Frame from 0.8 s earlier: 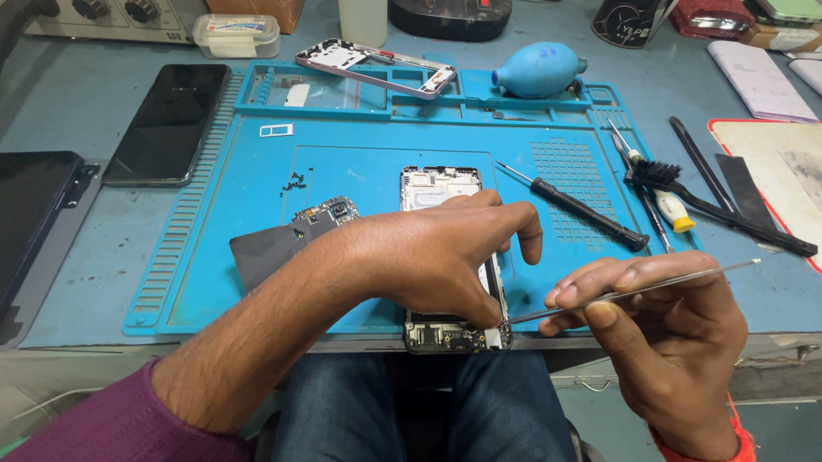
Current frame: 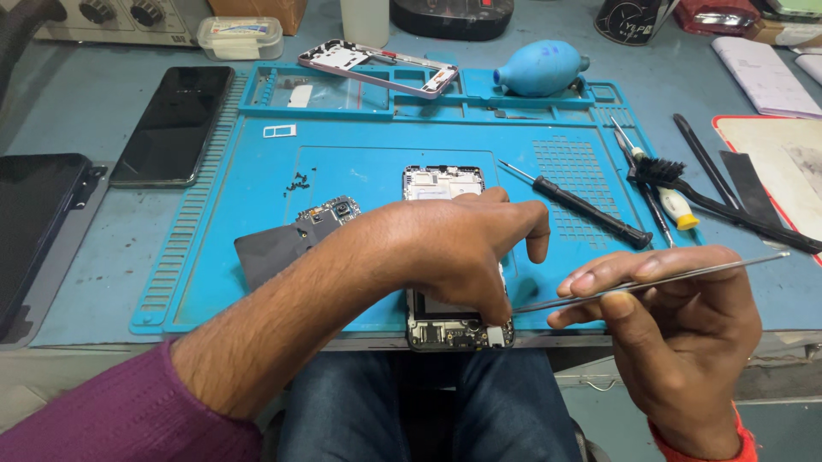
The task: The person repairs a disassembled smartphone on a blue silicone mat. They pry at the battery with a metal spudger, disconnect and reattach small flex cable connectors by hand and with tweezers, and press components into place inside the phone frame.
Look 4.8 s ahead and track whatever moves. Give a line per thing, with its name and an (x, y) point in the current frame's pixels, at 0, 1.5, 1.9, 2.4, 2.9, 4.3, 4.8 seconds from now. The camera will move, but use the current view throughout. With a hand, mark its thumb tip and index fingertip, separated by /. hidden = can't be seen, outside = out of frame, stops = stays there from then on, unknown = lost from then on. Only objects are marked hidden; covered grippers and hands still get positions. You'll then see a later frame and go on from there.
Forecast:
metal tweezers: (649, 284) (647, 275) (635, 269) (620, 269) (609, 267) (632, 225) (608, 251)
opened smartphone with white battery: (452, 254) (449, 253) (448, 249) (447, 248) (448, 246) (499, 222) (500, 225)
left hand: (499, 332)/(533, 252) (492, 330)/(524, 253) (479, 317)/(516, 250) (488, 312)/(514, 258) (497, 321)/(509, 255) (492, 324)/(514, 211) (478, 308)/(513, 208)
right hand: (614, 295)/(640, 274) (616, 287)/(642, 261) (609, 282)/(634, 250) (596, 280)/(618, 251) (589, 280)/(611, 251) (612, 241)/(630, 212) (593, 267)/(608, 239)

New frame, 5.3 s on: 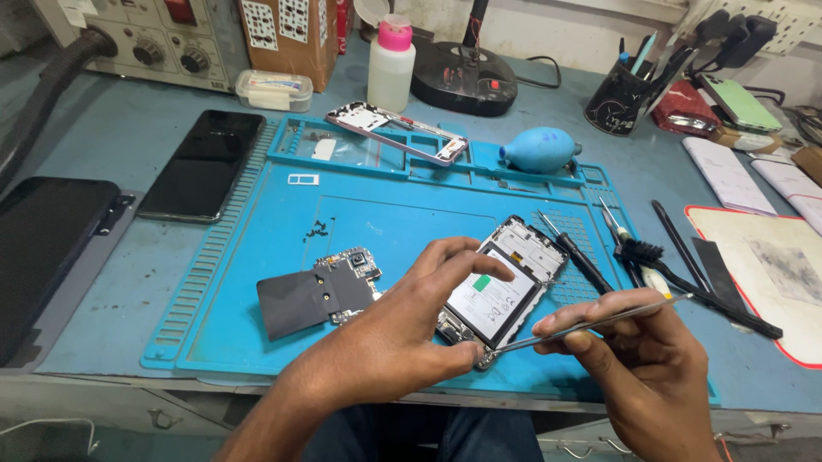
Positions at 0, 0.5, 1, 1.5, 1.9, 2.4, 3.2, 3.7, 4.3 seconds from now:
metal tweezers: (591, 323) (590, 322) (587, 321) (585, 321) (600, 313) (603, 312) (590, 312) (586, 314) (587, 319)
left hand: (475, 359)/(506, 274) (480, 355)/(497, 266) (480, 351)/(496, 268) (482, 354)/(498, 270) (479, 351)/(497, 271) (479, 348)/(499, 271) (478, 345)/(490, 271) stops
right hand: (577, 337)/(592, 314) (574, 335)/(588, 311) (568, 336)/(584, 309) (565, 333)/(580, 310) (571, 331)/(589, 303) (578, 327)/(598, 301) (571, 326)/(583, 303) (564, 328)/(576, 303) (565, 333)/(580, 309)

